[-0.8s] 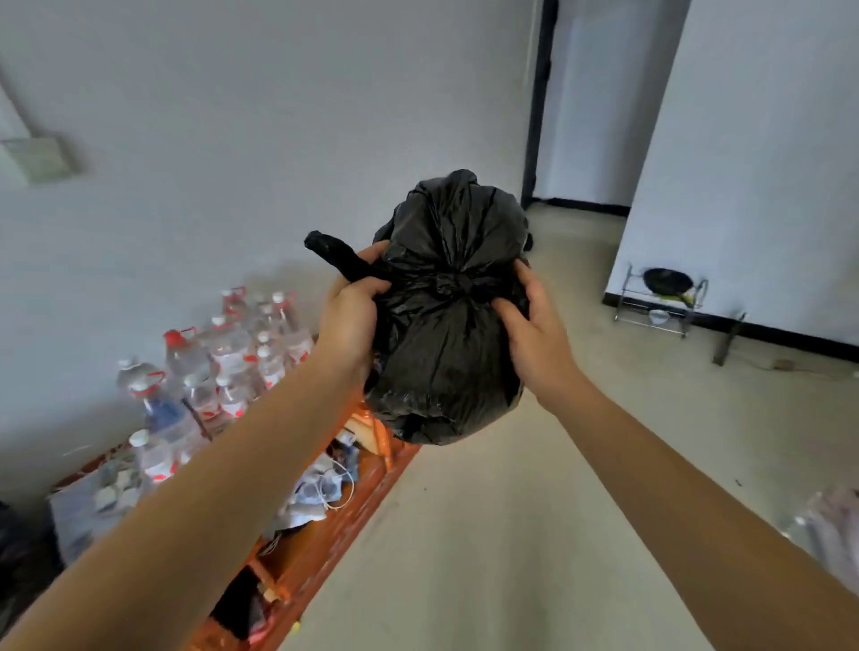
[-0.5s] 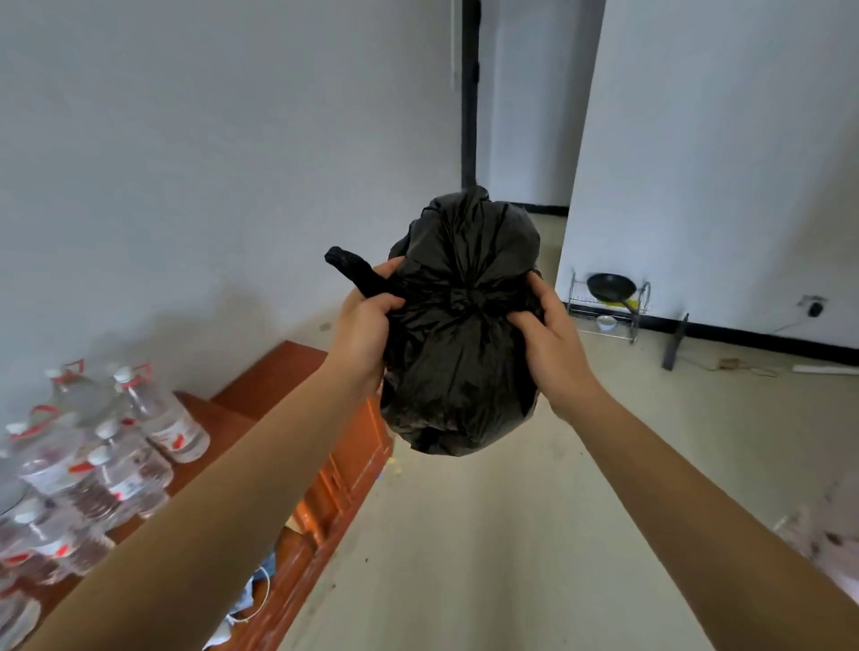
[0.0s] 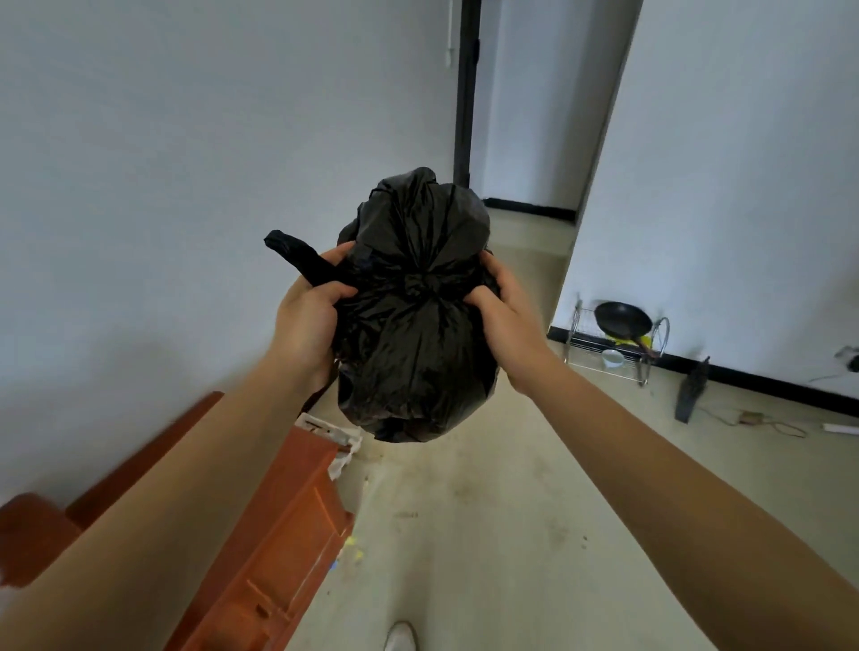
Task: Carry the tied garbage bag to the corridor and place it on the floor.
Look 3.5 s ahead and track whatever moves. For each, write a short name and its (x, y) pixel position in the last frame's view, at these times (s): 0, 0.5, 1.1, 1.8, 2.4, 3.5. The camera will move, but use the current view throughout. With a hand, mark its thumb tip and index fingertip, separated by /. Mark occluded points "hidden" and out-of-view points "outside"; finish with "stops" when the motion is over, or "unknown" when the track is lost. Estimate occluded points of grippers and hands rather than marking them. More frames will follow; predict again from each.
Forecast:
small tied black garbage bag: (415, 306) (473, 187) (477, 131) (468, 119) (454, 164) (435, 273)
left hand: (352, 299)/(365, 249) (441, 177)/(447, 155) (455, 123)/(457, 113) (454, 113)/(454, 107) (442, 162)/(445, 159) (427, 270)/(426, 276)
right hand: (465, 289)/(471, 245) (500, 180)/(504, 160) (495, 125)/(490, 113) (481, 114)/(482, 106) (464, 162)/(463, 165) (445, 271)/(445, 273)

